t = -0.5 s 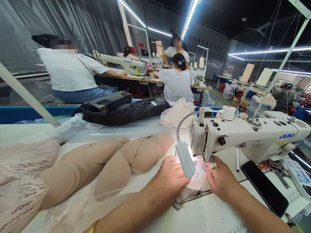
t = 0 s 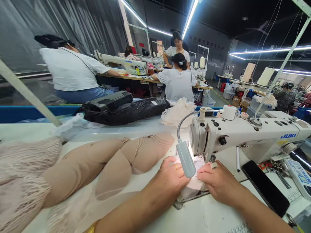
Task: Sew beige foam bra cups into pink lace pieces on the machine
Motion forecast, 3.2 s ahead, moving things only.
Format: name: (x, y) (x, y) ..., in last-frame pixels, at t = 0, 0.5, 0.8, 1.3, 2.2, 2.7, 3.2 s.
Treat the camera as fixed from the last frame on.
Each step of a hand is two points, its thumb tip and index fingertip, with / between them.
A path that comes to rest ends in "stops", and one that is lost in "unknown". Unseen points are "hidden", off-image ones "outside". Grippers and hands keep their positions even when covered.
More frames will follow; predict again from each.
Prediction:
foam bra cup covered in pink lace: (194, 181) (193, 180) (193, 178) (182, 164) (175, 164) (168, 169) hidden
left hand: (179, 180)/(191, 177) (187, 192)/(191, 200) (181, 189)/(184, 194) (183, 169)/(188, 180) (188, 176)/(195, 180) unknown
right hand: (208, 178)/(201, 185) (209, 183)/(204, 193) (207, 180)/(199, 187) (209, 179)/(196, 178) (211, 178)/(204, 183) (211, 177)/(200, 180) (193, 183)/(180, 184)

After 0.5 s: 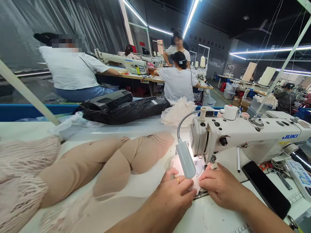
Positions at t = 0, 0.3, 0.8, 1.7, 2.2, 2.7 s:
foam bra cup covered in pink lace: (193, 180) (193, 178) (182, 164) (174, 164) (168, 169) hidden
left hand: (187, 192)/(191, 200) (181, 189)/(184, 194) (183, 169)/(188, 180) (188, 176)/(195, 181) unknown
right hand: (209, 183)/(204, 193) (207, 181)/(199, 187) (209, 179)/(196, 179) (211, 178)/(204, 183) (211, 178)/(200, 180) (193, 183)/(180, 184)

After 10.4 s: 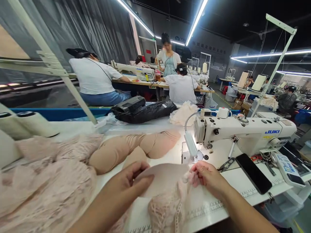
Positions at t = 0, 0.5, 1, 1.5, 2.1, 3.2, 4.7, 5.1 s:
pink lace piece: (171, 207) (185, 220) (164, 165) (166, 167) (165, 166) (165, 163) (180, 186) (188, 196)
beige foam bra cup: (163, 177) (178, 202) (166, 162) (185, 168) (191, 168) (191, 166) (180, 187) (189, 195)
left hand: (151, 171)/(147, 174) (191, 208)/(194, 177) (154, 169)/(156, 173) (177, 174)/(182, 179) (182, 171)/(191, 172) (189, 165)/(194, 170) (176, 187)/(176, 179) (173, 184)/(176, 178)
right hand: (195, 163)/(192, 173) (186, 197)/(188, 199) (193, 171)/(184, 178) (199, 170)/(195, 176) (204, 170)/(199, 175) (203, 168)/(199, 172) (188, 204)/(194, 179) (201, 196)/(206, 173)

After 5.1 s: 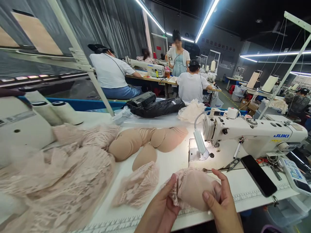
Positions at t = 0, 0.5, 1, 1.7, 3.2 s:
pink lace piece: (194, 189) (196, 186) (198, 194) (196, 188) (196, 182)
beige foam bra cup: (195, 188) (200, 186) (198, 192) (200, 189) (199, 174)
left hand: (181, 176)/(183, 171) (187, 190)/(188, 178) (183, 178)/(198, 177) (194, 175)/(196, 170) (187, 182)/(186, 186)
right hand: (207, 190)/(211, 169) (206, 191)/(212, 168) (206, 200)/(211, 170) (207, 193)/(214, 168) (211, 163)/(204, 167)

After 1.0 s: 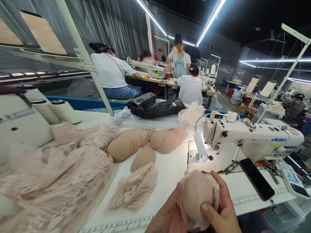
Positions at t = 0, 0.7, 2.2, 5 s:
pink lace piece: (197, 197) (195, 191) (194, 185) (202, 168)
beige foam bra cup: (197, 195) (199, 192) (197, 177) (200, 164)
left hand: (183, 181)/(197, 179) (194, 178)/(195, 173) (185, 186)/(185, 190) (192, 168)/(197, 170)
right hand: (205, 204)/(210, 173) (206, 196)/(213, 171) (209, 166)/(203, 170) (214, 162)/(209, 162)

